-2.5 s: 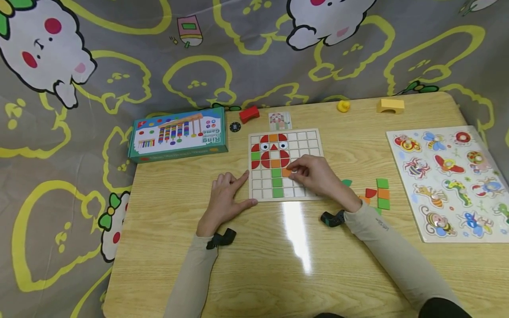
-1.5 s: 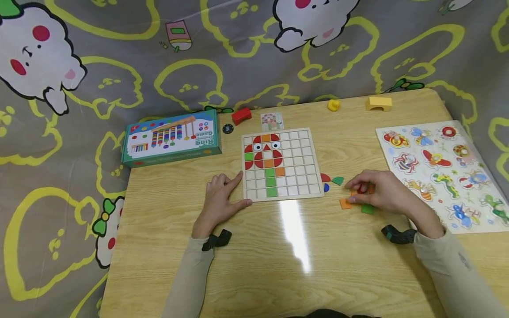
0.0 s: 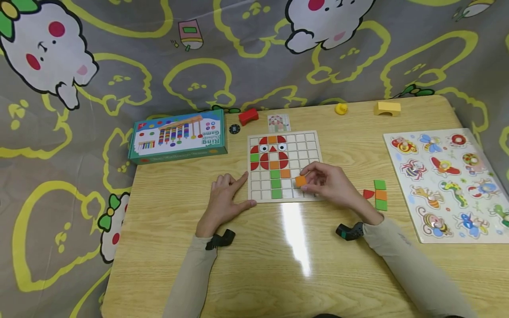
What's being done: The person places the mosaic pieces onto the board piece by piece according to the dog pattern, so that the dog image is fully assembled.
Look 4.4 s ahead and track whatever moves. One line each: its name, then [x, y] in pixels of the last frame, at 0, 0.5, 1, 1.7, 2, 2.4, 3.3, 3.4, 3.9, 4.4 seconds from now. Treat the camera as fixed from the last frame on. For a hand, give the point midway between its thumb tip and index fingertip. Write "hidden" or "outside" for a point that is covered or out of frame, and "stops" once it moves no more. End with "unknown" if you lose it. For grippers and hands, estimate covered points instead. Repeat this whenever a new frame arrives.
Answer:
orange square tile: [301, 181] [288, 182] stops
orange square tile: [357, 205] [357, 205] [357, 205] [361, 204] [362, 203] [361, 204] [315, 176] [308, 174] [296, 173] [296, 173]
right hand: [309, 182] [296, 185] [295, 184] [346, 189] [367, 200] [366, 203] [322, 176] [317, 174] [305, 174] [304, 174]

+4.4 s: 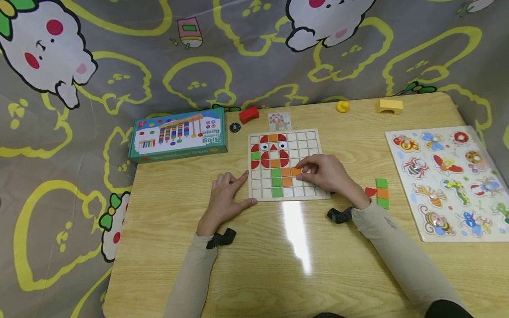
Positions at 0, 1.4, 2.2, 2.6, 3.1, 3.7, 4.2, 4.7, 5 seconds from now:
orange square tile: [383, 193] [384, 193] [377, 200] [372, 195] [330, 177] [300, 179] stops
right hand: [305, 173] [393, 191] [385, 200] [378, 194] [336, 178] [306, 181] [307, 181] [344, 166] [353, 178]

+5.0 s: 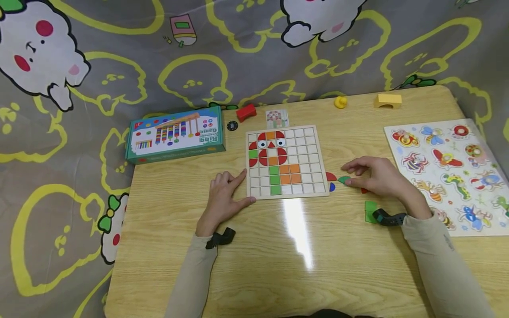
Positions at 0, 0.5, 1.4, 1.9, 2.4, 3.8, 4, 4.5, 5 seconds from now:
dark green quarter-circle tile: [344, 179] [344, 180] [316, 161] [309, 165] [305, 168] stops
green square tile: [381, 178] [381, 178] [381, 178] [381, 178] [381, 178] [381, 177] [383, 177] [377, 176] [364, 163]
right hand: [351, 175] [349, 181] [324, 162] [314, 167] [310, 169] [383, 173] [388, 177] [385, 177] [369, 164]

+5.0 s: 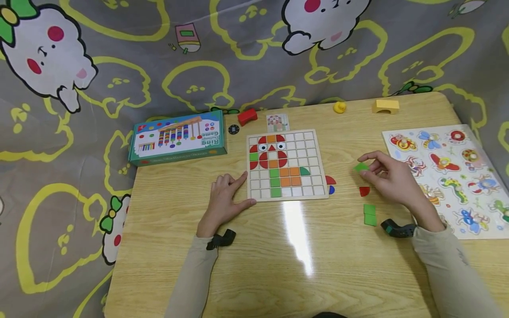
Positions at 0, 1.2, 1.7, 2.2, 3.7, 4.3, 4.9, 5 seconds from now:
green square tile: [362, 167] [306, 180] stops
green square tile: [369, 209] [369, 209] [369, 209] [369, 209] [373, 199] [344, 179] [312, 187] [310, 187]
right hand: [366, 167] [315, 180] [324, 175] [371, 191] [379, 197] [351, 181] [320, 189] [319, 189]

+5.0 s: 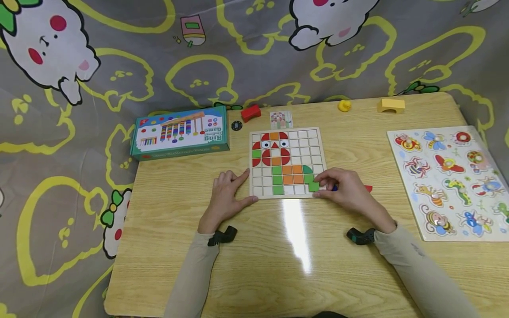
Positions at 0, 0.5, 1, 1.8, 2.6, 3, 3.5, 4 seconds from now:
red quarter-circle tile: [368, 188] [368, 188] [368, 188] [367, 189] [353, 186] [353, 187] [346, 159] [315, 136]
right hand: [322, 188] [320, 189] [319, 189] [374, 188] [359, 186] [358, 187] [349, 158] [323, 137]

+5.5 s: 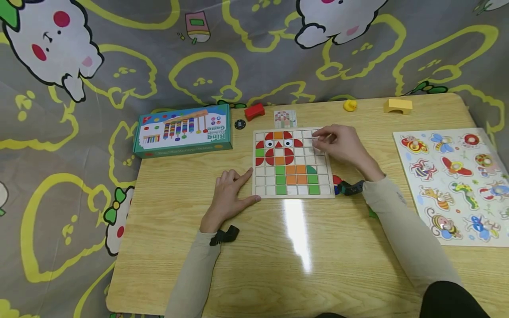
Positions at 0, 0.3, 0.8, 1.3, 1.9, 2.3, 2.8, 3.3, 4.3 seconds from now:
green square tile: [373, 212] [373, 212] [375, 211] [358, 192] [320, 155] [303, 148] [299, 152] stops
right hand: [321, 141] [360, 174] [384, 213] [367, 191] [329, 154] [312, 149] [308, 152] [333, 159] [348, 177]

